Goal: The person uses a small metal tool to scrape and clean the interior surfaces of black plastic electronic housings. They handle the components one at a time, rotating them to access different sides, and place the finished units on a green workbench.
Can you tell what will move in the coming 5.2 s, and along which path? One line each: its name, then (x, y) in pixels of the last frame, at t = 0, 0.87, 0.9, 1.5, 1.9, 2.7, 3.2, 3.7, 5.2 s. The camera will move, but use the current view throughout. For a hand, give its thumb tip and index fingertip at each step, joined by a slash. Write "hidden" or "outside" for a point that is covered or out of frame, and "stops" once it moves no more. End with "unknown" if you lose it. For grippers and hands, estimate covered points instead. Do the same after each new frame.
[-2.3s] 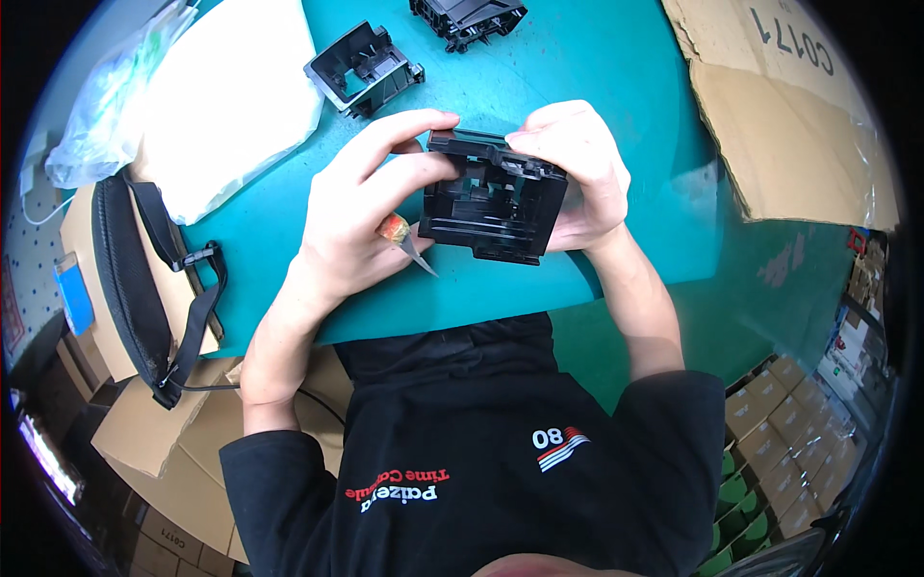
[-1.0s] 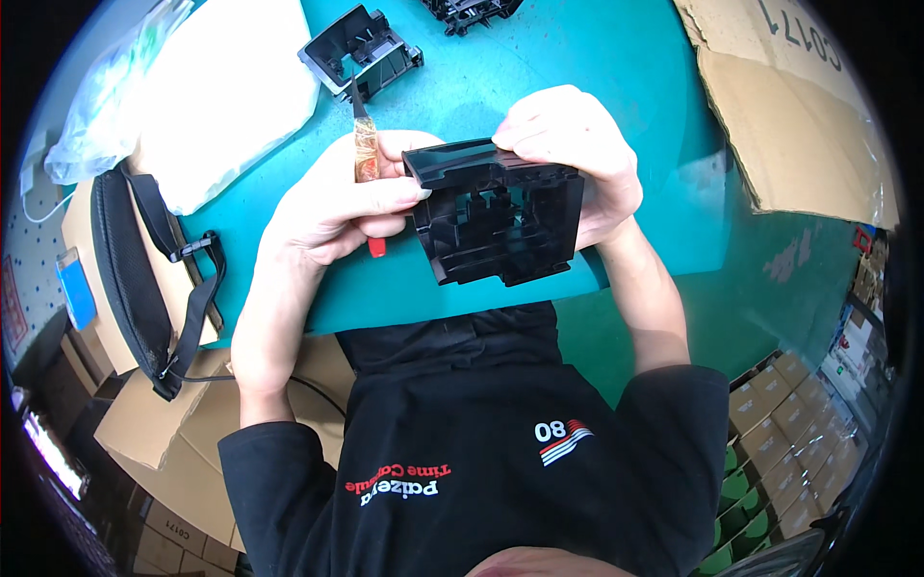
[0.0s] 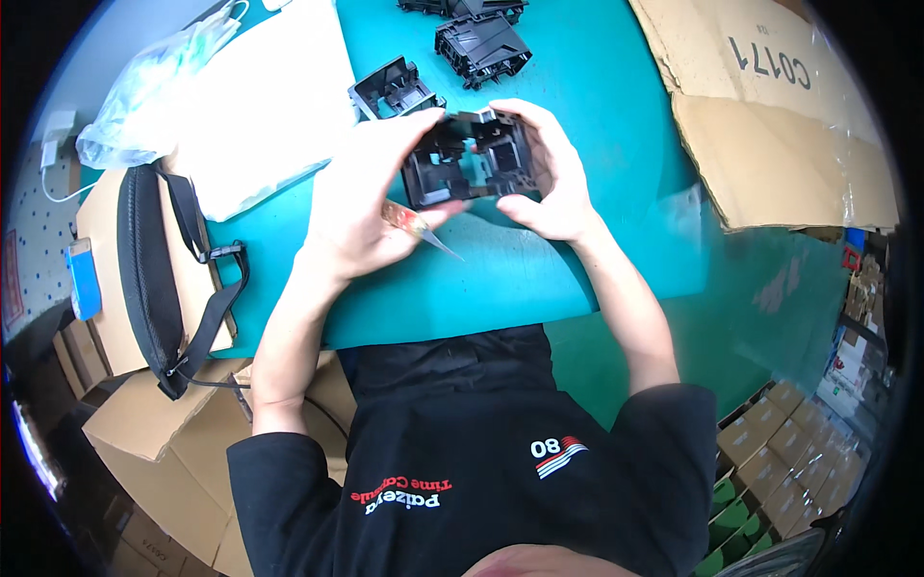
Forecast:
small knife with taped orange handle: (414, 226) (403, 128) (408, 129) (414, 192) (434, 147) (442, 157) (456, 190) (457, 200) (462, 196)
black plastic housing: (469, 159) (405, 86) (408, 87) (396, 91) stops
black plastic housing: (482, 49) (502, 61) (501, 68) (496, 123) (530, 102) (507, 154) (506, 160) stops
black plastic housing: (393, 91) (365, 38) (367, 37) (373, 57) stops
left hand: (452, 207)/(438, 110) (396, 112)/(391, 58) (393, 113)/(388, 60) (431, 164)/(415, 155) (440, 163)/(438, 120) (440, 165)/(433, 140) (445, 199)/(440, 180) (446, 209)/(443, 190) (458, 203)/(433, 205)
right hand: (486, 200)/(497, 106) (500, 98)/(524, 35) (500, 108)/(522, 44) (502, 191)/(496, 97) (515, 143)/(539, 121) (489, 196)/(497, 122) (477, 207)/(478, 133) stops

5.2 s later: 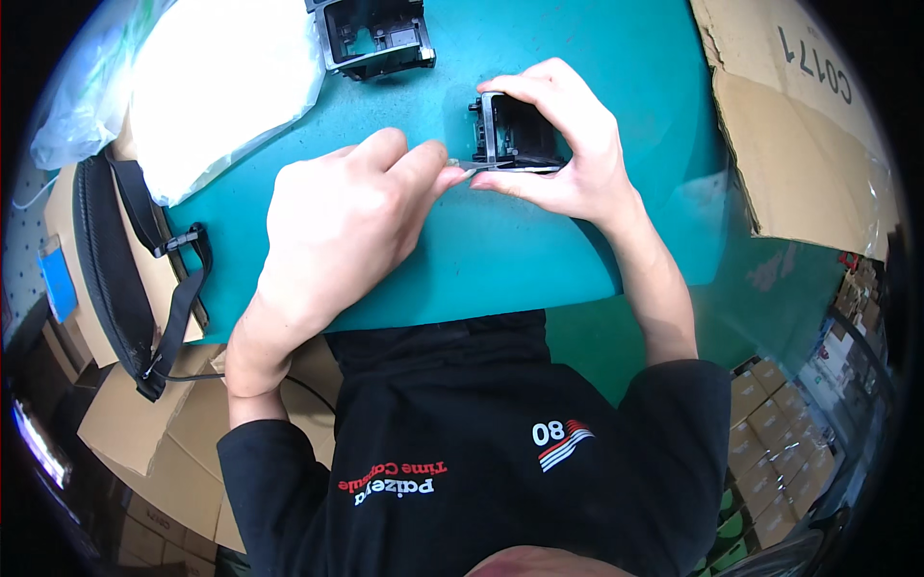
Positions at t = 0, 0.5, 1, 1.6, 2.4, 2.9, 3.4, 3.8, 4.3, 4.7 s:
small knife with taped orange handle: (458, 166) (445, 116) (437, 95) (453, 94) (484, 135) (484, 134) (487, 141) (489, 147) (481, 156) (481, 166)
black plastic housing: (517, 133) (516, 133) (516, 132) (525, 155) (521, 182) (520, 183) (520, 185) (524, 185) (531, 158) (526, 165)
left hand: (452, 175)/(420, 177) (424, 124)/(414, 116) (434, 112)/(401, 115) (442, 113)/(448, 92) (460, 146)/(483, 115) (466, 152)/(481, 125) (460, 152)/(479, 124) (466, 162)/(485, 129) (439, 172)/(441, 163) (448, 180)/(445, 176)
right hand: (474, 176)/(484, 90) (471, 180)/(506, 93) (470, 181)/(506, 94) (546, 177)/(515, 79) (583, 192)/(504, 100) (582, 192)/(503, 102) (576, 200)/(503, 104) (593, 216)/(508, 101) (524, 268)/(549, 115) (503, 263)/(528, 129)

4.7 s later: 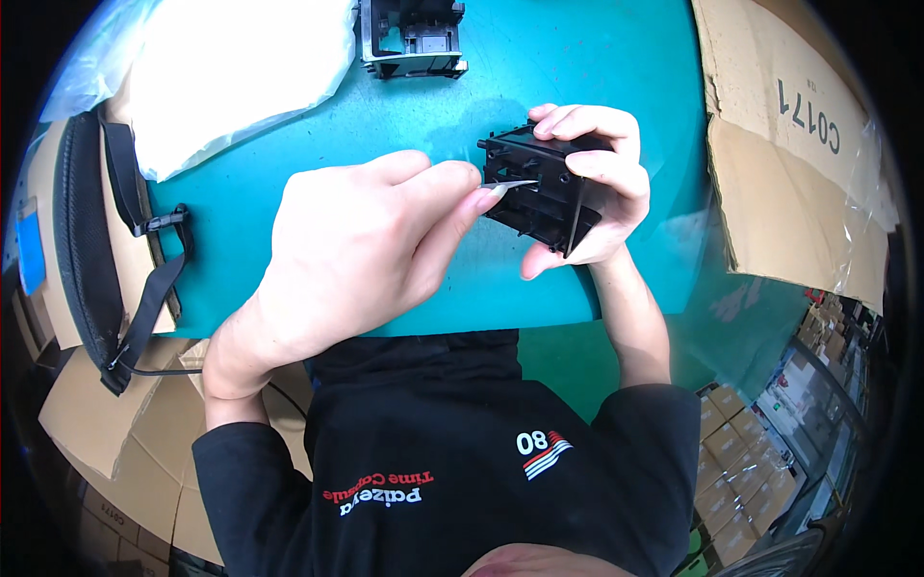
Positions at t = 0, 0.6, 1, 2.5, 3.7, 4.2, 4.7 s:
small knife with taped orange handle: (500, 186) (495, 195) (485, 207) (500, 177) (509, 180) (458, 199) (423, 216)
black plastic housing: (543, 190) (536, 196) (530, 199) (543, 154) (547, 158) (522, 183) (536, 191)
left hand: (465, 195)/(463, 191) (463, 206)/(460, 201) (441, 215)/(438, 195) (481, 189)/(502, 142) (487, 182)/(495, 146) (495, 233)/(526, 110) (469, 237)/(488, 145)
right hand: (505, 282)/(553, 158) (498, 277)/(527, 172) (489, 262)/(501, 176) (625, 96)/(506, 91) (621, 98)/(511, 91) (498, 216)/(544, 96) (520, 239)/(578, 129)

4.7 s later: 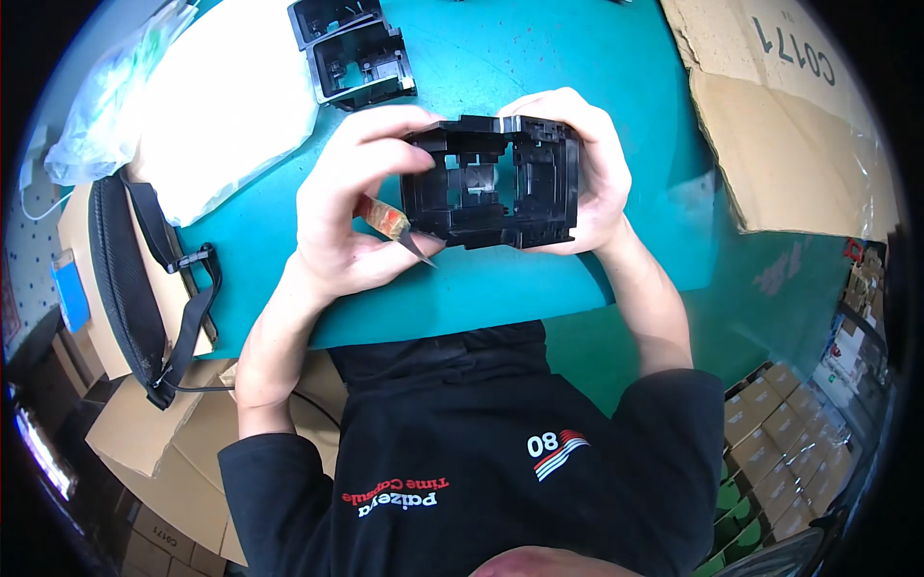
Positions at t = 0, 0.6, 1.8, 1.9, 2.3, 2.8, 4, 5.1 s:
small knife with taped orange handle: (390, 224) (410, 252) (390, 258) (384, 262) (400, 257) (411, 266) (315, 222) (404, 112)
black plastic housing: (361, 66) (361, 66) (361, 66) (361, 66) (361, 66) (361, 66) (361, 66) (362, 11)
black plastic housing: (491, 182) (489, 204) (489, 210) (492, 211) (490, 211) (488, 209) (499, 148) (414, 71)
black plastic housing: (335, 19) (335, 19) (335, 19) (335, 19) (335, 19) (335, 19) (335, 19) outside
left hand: (442, 237)/(428, 151) (427, 247)/(457, 195) (436, 231)/(448, 182) (436, 231)/(445, 185) (442, 227)/(457, 174) (424, 217)/(447, 174) (385, 172)/(367, 165) (394, 107)/(377, 40)
right hand: (491, 230)/(514, 113) (494, 241)/(500, 132) (482, 231)/(507, 148) (481, 229)/(509, 146) (480, 228)/(511, 148) (482, 232)/(510, 147) (491, 202)/(542, 87) outside

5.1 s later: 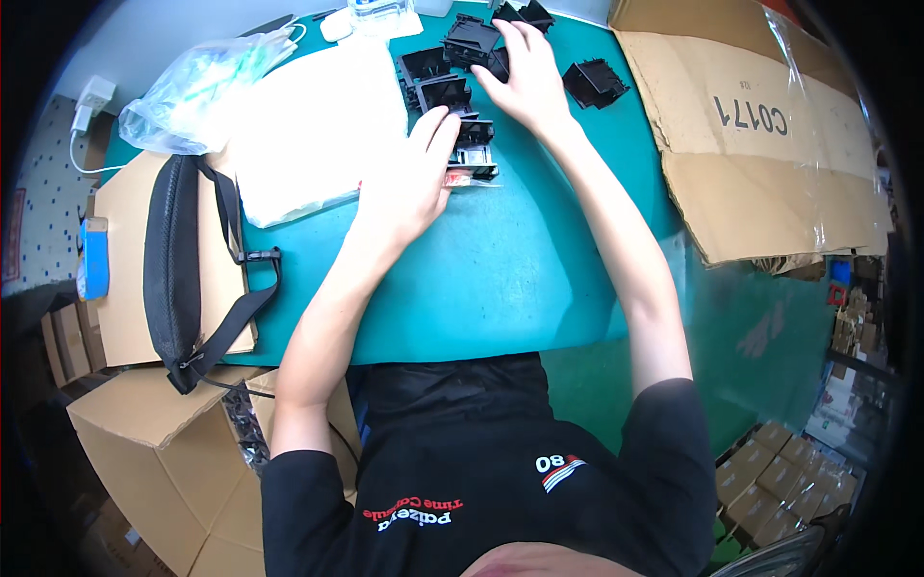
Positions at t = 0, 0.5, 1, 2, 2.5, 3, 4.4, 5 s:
small knife with taped orange handle: (459, 179) (452, 149) (444, 205) (473, 196) (478, 224) (480, 229) (487, 223) (489, 216)
black plastic housing: (445, 95) (423, 65) (423, 74) (423, 74) hidden hidden hidden hidden
black plastic housing: (471, 149) (452, 109) (446, 118) stops
black plastic housing: (471, 42) (508, 25) (518, 171) (538, 203) (528, 194) stops
black plastic housing: (424, 65) (409, 36) (414, 39) hidden hidden hidden hidden hidden
left hand: (450, 174)/(449, 120) (441, 131)/(428, 84) (484, 193)/(465, 139) (470, 208)/(472, 168) (472, 234)/(472, 204) (470, 235)/(469, 215) (483, 228)/(463, 228) (482, 220)/(462, 219)
right hand: (476, 67)/(500, 21) (502, 43)/(531, 6) (515, 213)/(526, 172) (522, 250)/(518, 179) (496, 243)/(514, 171) stops

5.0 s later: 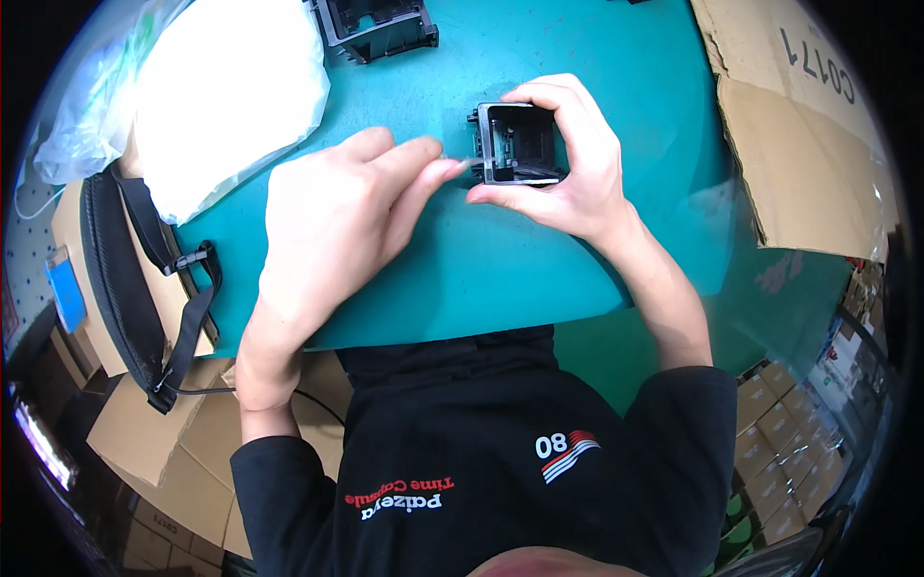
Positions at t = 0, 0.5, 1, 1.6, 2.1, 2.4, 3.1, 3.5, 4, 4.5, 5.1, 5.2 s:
small knife with taped orange handle: (462, 163) (456, 116) (429, 99) (478, 143) (485, 154) (486, 155) (483, 180) (491, 196) (488, 194) (482, 212) (474, 195) (455, 172)
black plastic housing: (517, 144) (517, 145) (516, 142) (520, 187) (527, 201) (524, 201) (528, 188) (524, 193) (524, 196) (517, 199) (524, 181) (563, 126)
left hand: (451, 171)/(422, 170) (452, 121)/(419, 125) (422, 106)/(393, 108) (467, 155)/(476, 130) (474, 167)/(484, 141) (460, 165)/(482, 137) (435, 194)/(435, 193) (446, 209)/(443, 208) (441, 210)/(437, 212) (447, 221)/(427, 224) (435, 199)/(437, 165) (427, 178)/(446, 126)
right hand: (468, 191)/(504, 102) (469, 195)/(511, 107) (470, 191)/(497, 90) (572, 251)/(510, 97) (594, 273)/(509, 111) (592, 279)/(503, 118) (547, 310)/(540, 129) (526, 307)/(531, 143) (518, 304)/(524, 148) (498, 289)/(502, 154) (537, 267)/(531, 105) (665, 105)/(541, 57)

